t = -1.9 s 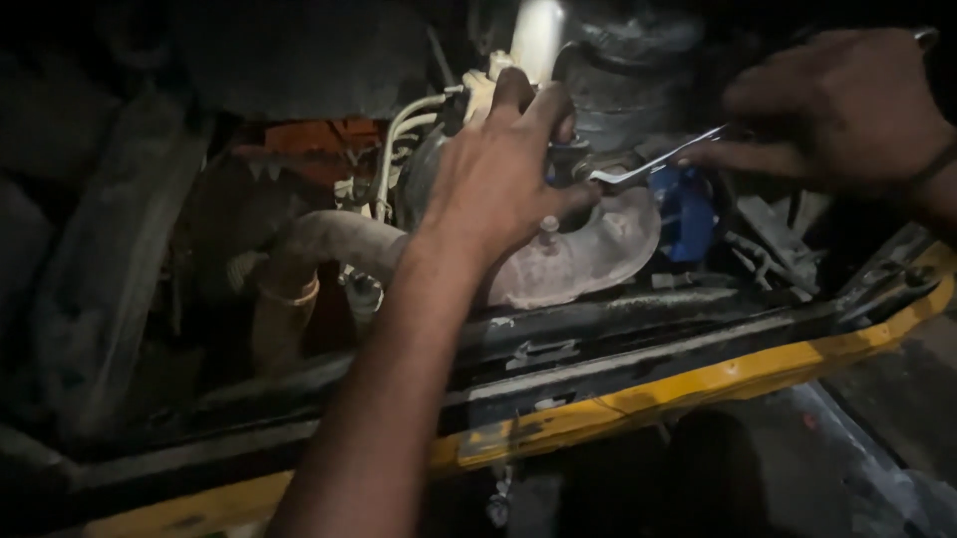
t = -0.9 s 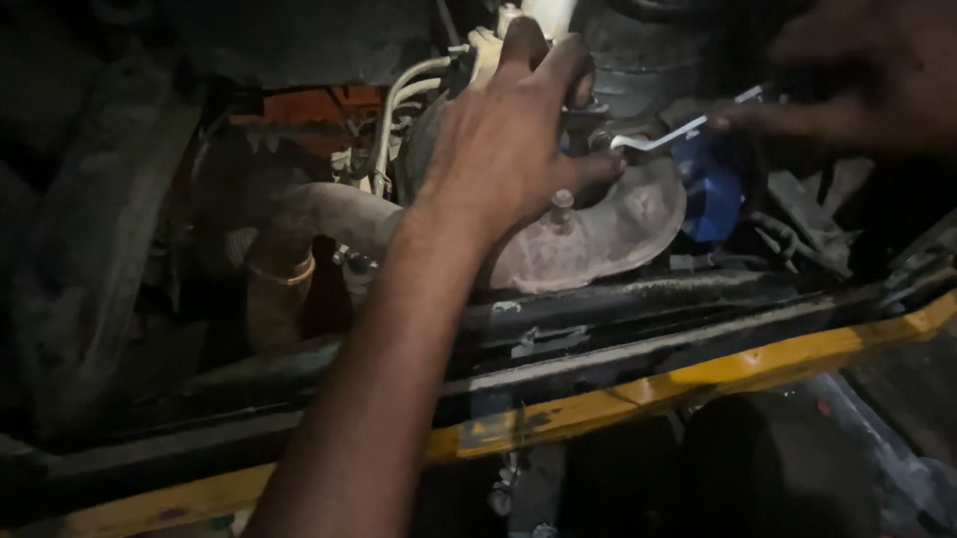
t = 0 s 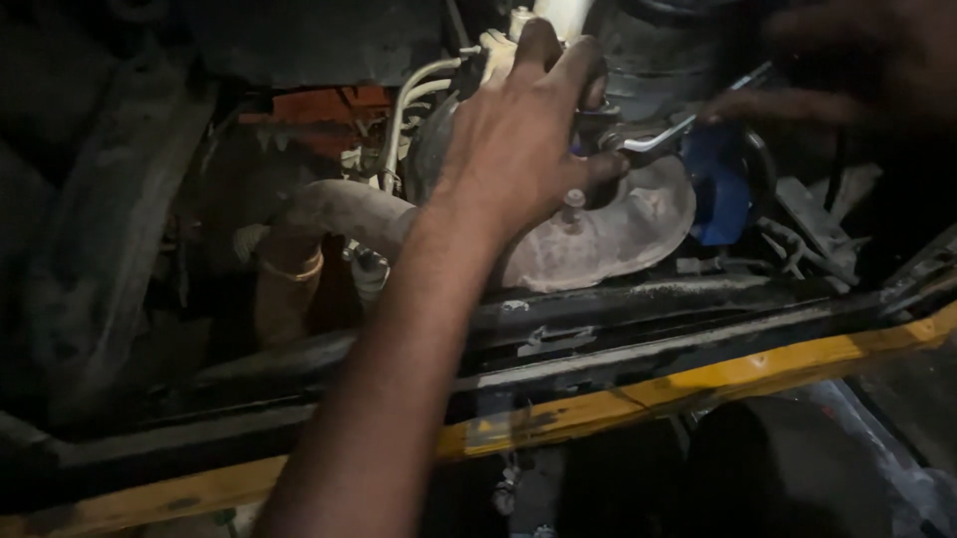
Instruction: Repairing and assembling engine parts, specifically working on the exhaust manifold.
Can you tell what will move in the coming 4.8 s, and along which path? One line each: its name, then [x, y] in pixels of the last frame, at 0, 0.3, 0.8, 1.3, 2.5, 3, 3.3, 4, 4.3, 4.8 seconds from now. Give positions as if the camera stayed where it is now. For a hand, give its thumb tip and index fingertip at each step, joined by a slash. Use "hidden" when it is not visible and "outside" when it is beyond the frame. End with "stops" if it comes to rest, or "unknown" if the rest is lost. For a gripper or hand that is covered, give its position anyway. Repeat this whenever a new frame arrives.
silver offset ring spanner: [752, 78] [757, 106] [749, 54] [777, 97] [752, 79] [764, 99] [742, 73] [749, 67] [733, 77] [743, 104]
left hand: [615, 176]/[583, 71] [612, 172]/[586, 76] [612, 160]/[587, 71] [630, 168]/[602, 63] [626, 167]/[595, 76] stops
right hand: [745, 102]/[743, 95] [748, 129]/[773, 94] [756, 102]/[765, 72] [768, 120]/[799, 87] [720, 125]/[761, 92] [726, 133]/[768, 96] [720, 138]/[718, 99] [751, 129]/[749, 86] [731, 120]/[736, 101] [706, 140]/[753, 104]

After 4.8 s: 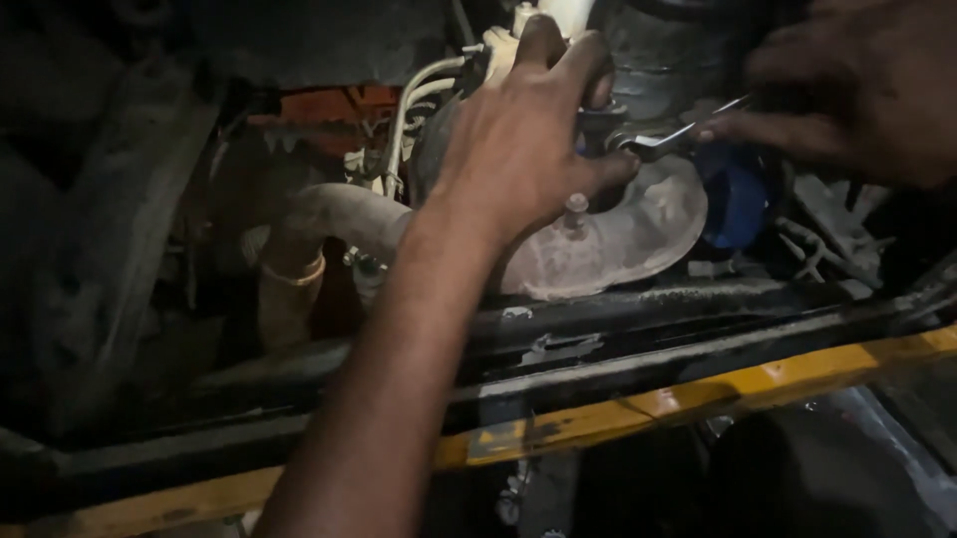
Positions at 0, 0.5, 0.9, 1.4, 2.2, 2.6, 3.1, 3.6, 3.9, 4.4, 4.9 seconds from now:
silver offset ring spanner: [748, 99] [739, 76] [745, 74] [755, 81] [751, 82] [760, 73] [731, 58] [727, 53] [758, 72] [755, 71] [758, 97]
left hand: [622, 170]/[592, 74] [631, 177]/[602, 77] [618, 170]/[589, 79] [621, 170]/[587, 80] [629, 165]/[593, 69] [625, 152]/[597, 50] [622, 156]/[594, 55] [626, 159]/[595, 60] [627, 162]/[593, 67] [620, 159]/[593, 65] [614, 164]/[598, 56]
right hand: [710, 136]/[759, 98] [730, 128]/[734, 87] [739, 114]/[740, 61] [714, 130]/[764, 79] [715, 121]/[763, 66] [719, 110]/[745, 66] [724, 50]/[717, 59] [747, 90]/[743, 58] [727, 111]/[769, 61] [722, 118]/[765, 65] [736, 132]/[770, 91]

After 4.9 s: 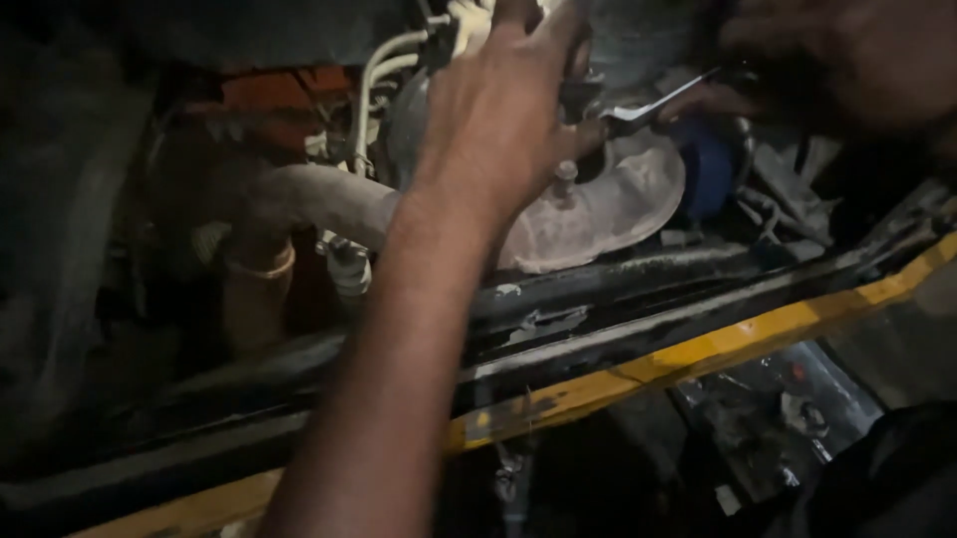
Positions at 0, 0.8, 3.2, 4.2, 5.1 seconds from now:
silver offset ring spanner: [722, 67] [736, 53] [698, 44] [678, 60] [718, 48]
left hand: [589, 136]/[569, 22] [595, 128]/[566, 45] [580, 136]/[556, 28] [587, 149]/[559, 56] [573, 147]/[550, 54]
right hand: [702, 103]/[733, 62] [689, 94]/[731, 44] [671, 98]/[716, 48] [697, 46]/[692, 66] [659, 104]/[686, 55]

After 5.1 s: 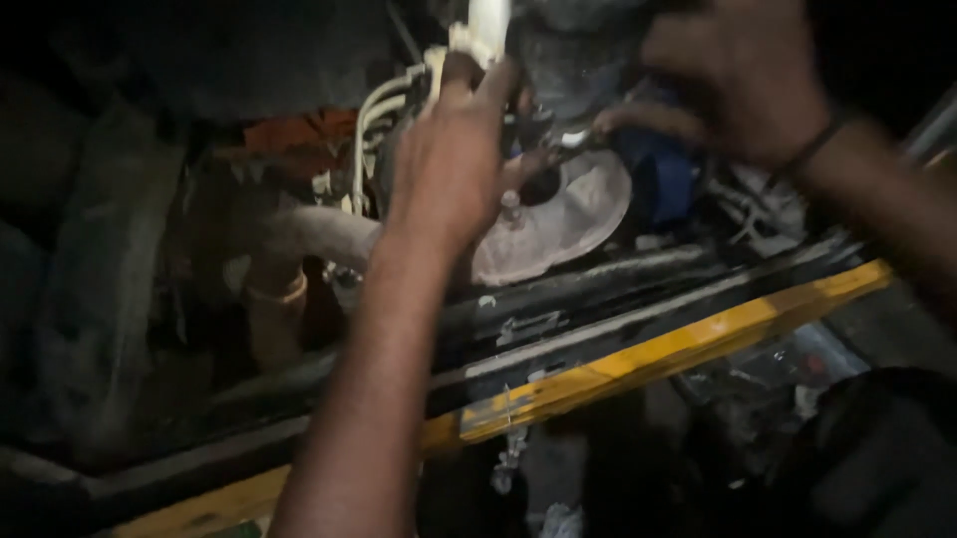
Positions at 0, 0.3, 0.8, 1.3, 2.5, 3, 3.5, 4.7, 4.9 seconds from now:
silver offset ring spanner: [665, 75] [697, 52] [760, 140] [741, 85] [724, 73] [767, 121] [751, 139] [775, 63] [764, 124]
left hand: [542, 173]/[513, 94] [544, 166]/[501, 105] [610, 170]/[578, 130] [663, 240]/[606, 180] [678, 228]/[614, 168] [697, 215]/[639, 153] [703, 215]/[643, 148] [701, 219]/[666, 242] [697, 227]/[661, 252]
right hand: [618, 128]/[638, 83] [622, 136]/[662, 93] [681, 192]/[717, 157] [659, 147]/[691, 108] [661, 147]/[669, 115] [680, 158]/[700, 140] [676, 156]/[678, 147] [674, 147]/[692, 113] [664, 157]/[680, 145]

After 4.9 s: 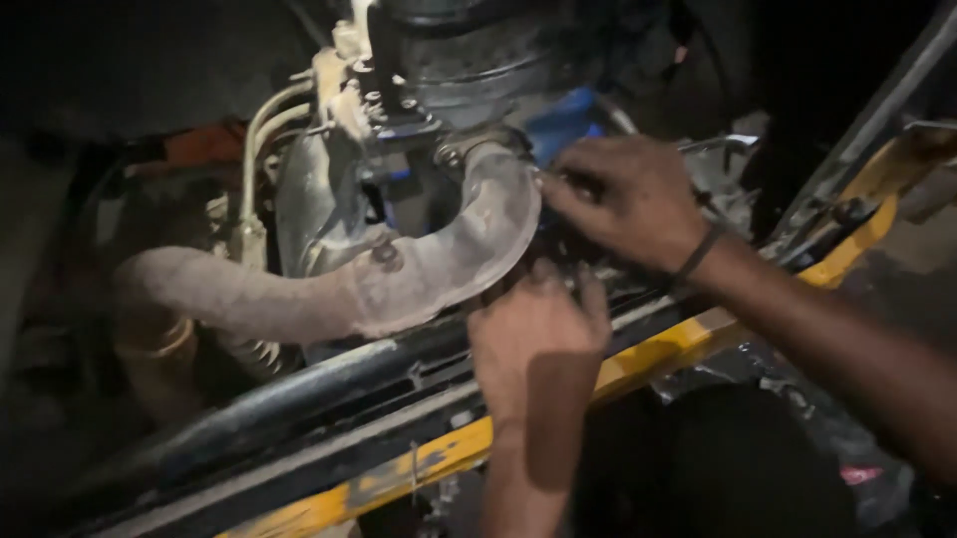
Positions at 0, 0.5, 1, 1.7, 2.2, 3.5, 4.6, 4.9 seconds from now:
silver offset ring spanner: [636, 158] [598, 103] [667, 155] [614, 180] [589, 95] [621, 142] [583, 143] [611, 202]
left hand: [579, 273]/[548, 300] [578, 275]/[550, 305] [572, 277]/[540, 301] [577, 266]/[547, 295] [577, 273]/[549, 301] [532, 248]/[532, 262] [534, 227]/[526, 238] [553, 243]/[518, 222]
right hand: [541, 196]/[558, 181] [554, 186]/[543, 157] [549, 211]/[556, 185] [538, 196]/[549, 190] [561, 173]/[530, 151] [585, 196]/[606, 139] [565, 188]/[597, 122] [582, 224]/[608, 217]

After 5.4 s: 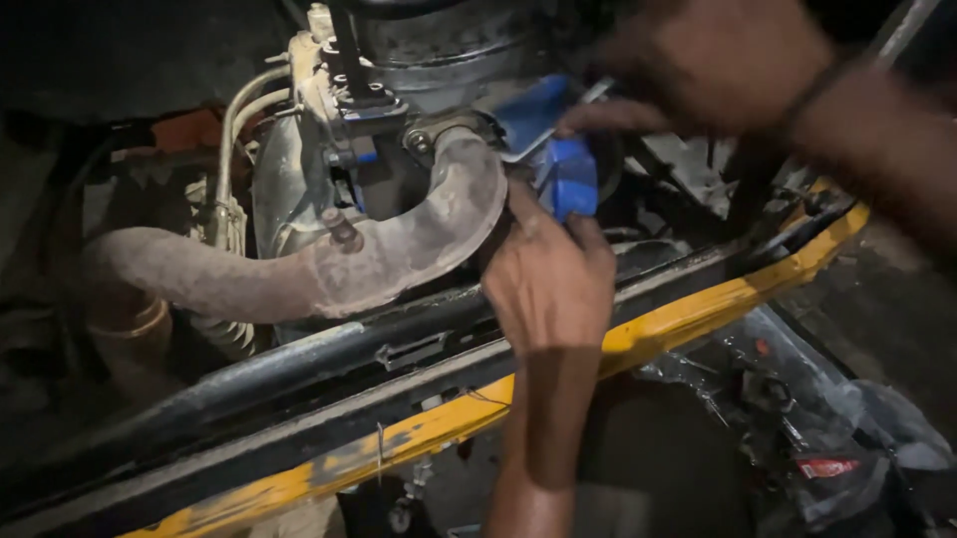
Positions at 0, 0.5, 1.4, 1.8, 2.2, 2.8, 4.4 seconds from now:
silver offset ring spanner: [606, 87] [599, 100] [598, 87] [628, 163] [595, 78] [622, 159] [588, 76]
right hand: [583, 139]/[626, 82] [588, 138]/[644, 84] [609, 105]/[603, 56] [593, 177]/[621, 169] [603, 108]/[653, 56] [597, 170]/[621, 164] [582, 124]/[584, 58]

